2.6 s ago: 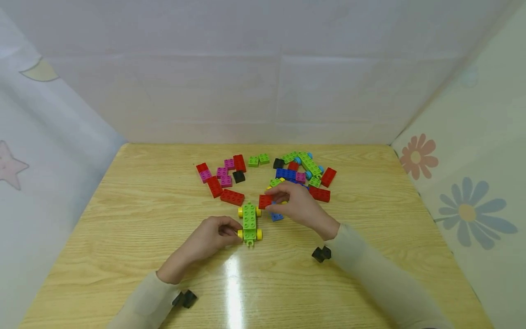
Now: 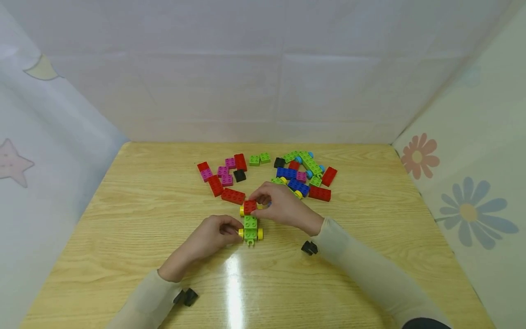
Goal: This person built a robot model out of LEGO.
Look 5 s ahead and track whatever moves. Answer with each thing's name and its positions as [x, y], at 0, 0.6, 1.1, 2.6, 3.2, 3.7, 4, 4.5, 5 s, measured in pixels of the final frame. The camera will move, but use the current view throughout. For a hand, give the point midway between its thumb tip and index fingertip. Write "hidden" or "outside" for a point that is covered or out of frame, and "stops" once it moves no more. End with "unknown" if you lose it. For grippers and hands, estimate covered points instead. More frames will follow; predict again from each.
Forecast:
green LEGO car base with yellow wheels and stacked bricks: [251, 225] [251, 225] [250, 225] [240, 224] [230, 232] [217, 224] [212, 220] stops
red square LEGO brick: [250, 207] [251, 207] [250, 208] [240, 207] [230, 215] [216, 207] [210, 202] stops
left hand: [235, 234] [235, 234] [235, 234] [225, 234] [213, 241] [202, 234] [197, 230] [197, 229] [196, 226]
right hand: [243, 209] [244, 210] [244, 210] [261, 200] [270, 198] [273, 198] [274, 197] [276, 197] [278, 198]

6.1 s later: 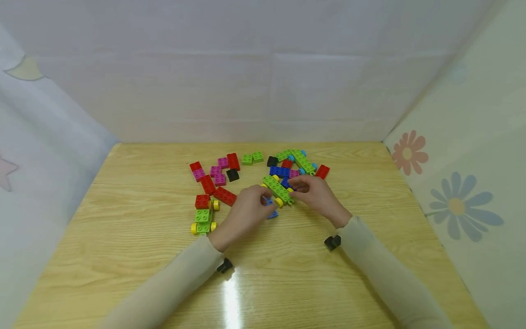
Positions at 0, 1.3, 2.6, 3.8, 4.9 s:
green LEGO car base with yellow wheels: [278, 190] [280, 199] [265, 220] stops
light blue LEGO brick: [270, 209] hidden [252, 217] [247, 213] [243, 208]
dark blue rectangular LEGO brick: [286, 184] [291, 193] [298, 198] stops
left hand: [269, 203] [269, 211] [251, 229] [247, 228] [251, 231]
right hand: [283, 188] [284, 200] [266, 228] stops

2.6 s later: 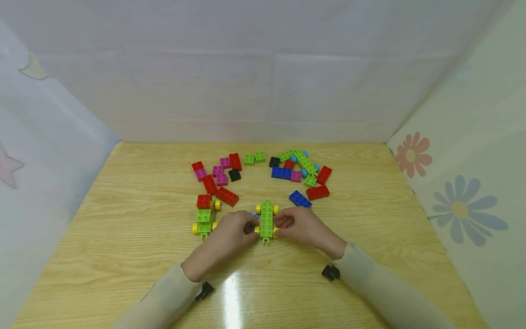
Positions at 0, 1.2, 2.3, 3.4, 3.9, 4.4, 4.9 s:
light blue LEGO brick: [253, 218] [248, 213] [244, 208] stops
right hand: [267, 228] [264, 227] [267, 229] [261, 198] [245, 184] [232, 173] [218, 176]

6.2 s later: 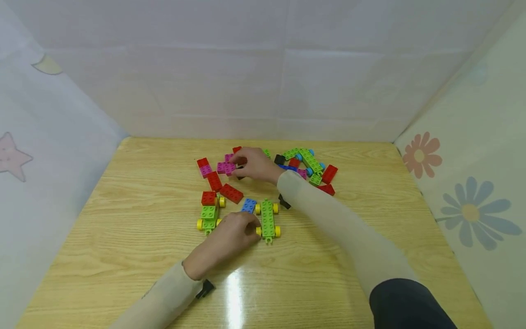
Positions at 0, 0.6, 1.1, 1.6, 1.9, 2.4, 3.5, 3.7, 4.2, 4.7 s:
pink square LEGO brick: [230, 169] [246, 173] [255, 187] [266, 196] [269, 202] [269, 207] stops
right hand: [223, 168] [241, 173] [249, 186] [259, 196] [262, 202] [262, 208] stops

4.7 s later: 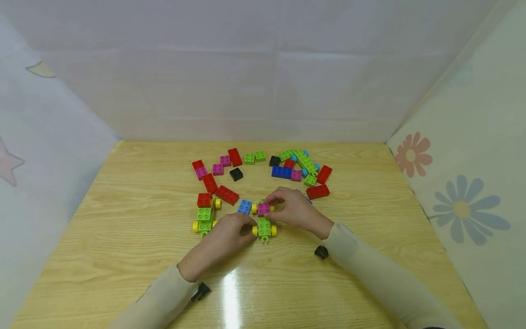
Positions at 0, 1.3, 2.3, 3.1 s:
right hand: [257, 211] [273, 172] [277, 150] unknown

